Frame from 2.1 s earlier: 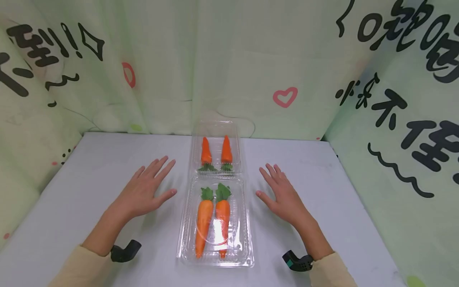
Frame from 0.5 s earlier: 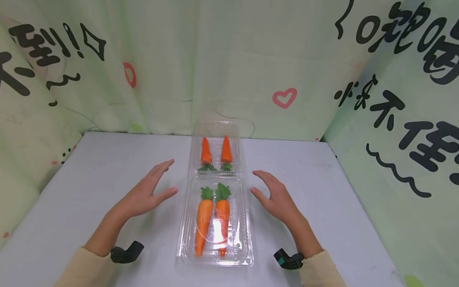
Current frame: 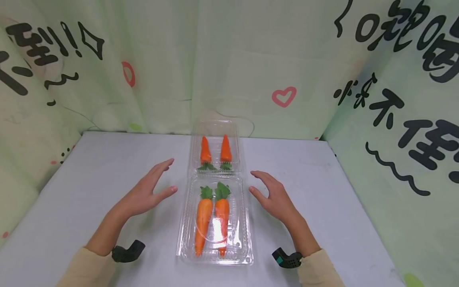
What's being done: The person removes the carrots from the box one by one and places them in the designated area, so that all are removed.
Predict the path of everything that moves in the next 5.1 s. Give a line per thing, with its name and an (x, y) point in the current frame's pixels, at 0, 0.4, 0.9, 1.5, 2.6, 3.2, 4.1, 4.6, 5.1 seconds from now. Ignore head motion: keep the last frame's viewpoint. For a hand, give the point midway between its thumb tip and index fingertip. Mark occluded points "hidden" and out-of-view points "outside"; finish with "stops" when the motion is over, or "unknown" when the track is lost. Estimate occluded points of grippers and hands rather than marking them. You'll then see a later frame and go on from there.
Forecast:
left hand: (187, 173) (189, 175) (191, 177) (194, 179) (196, 182) (197, 184) (201, 186) stops

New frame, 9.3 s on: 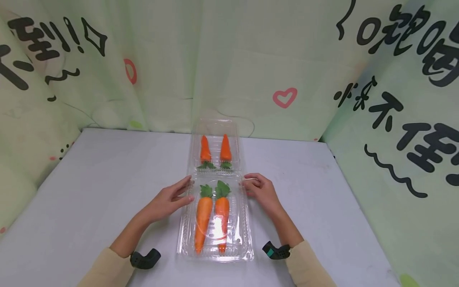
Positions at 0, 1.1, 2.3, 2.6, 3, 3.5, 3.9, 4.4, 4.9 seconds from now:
large clear plastic clamshell box: (214, 217) (216, 215) (213, 213) (212, 213) (212, 212) (211, 212) (210, 213) (203, 213) (198, 213)
left hand: (203, 186) (202, 183) (196, 181) (195, 181) (195, 180) (193, 179) (189, 177) (181, 175) (174, 173)

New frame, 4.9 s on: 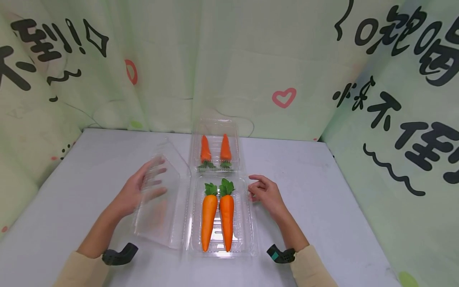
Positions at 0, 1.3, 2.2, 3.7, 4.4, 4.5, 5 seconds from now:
left hand: (175, 173) (156, 180) (141, 185) (142, 183) (154, 183) (156, 183) (160, 184)

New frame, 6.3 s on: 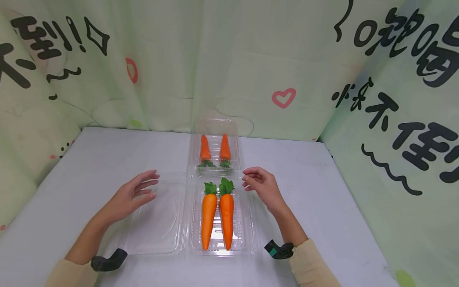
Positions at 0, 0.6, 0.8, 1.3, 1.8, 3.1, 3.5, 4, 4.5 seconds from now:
left hand: (168, 183) (171, 180) (173, 179) (177, 177) (183, 177) (189, 179) (189, 178) (192, 178) (196, 180)
right hand: (252, 174) (247, 174) (245, 174) (243, 175) (239, 175) (228, 179) (227, 180) (225, 182) (222, 186)

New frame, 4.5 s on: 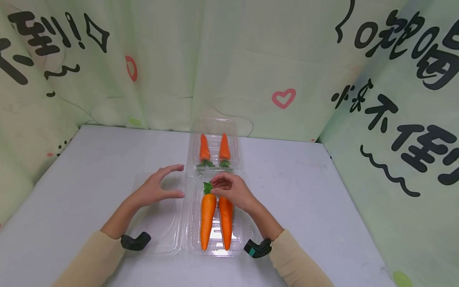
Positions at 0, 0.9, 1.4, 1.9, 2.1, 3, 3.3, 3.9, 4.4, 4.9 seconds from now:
right hand: (222, 186) (219, 189) (218, 194) (217, 200) (217, 200) (215, 203) (215, 204) (216, 203) (218, 201) (219, 199)

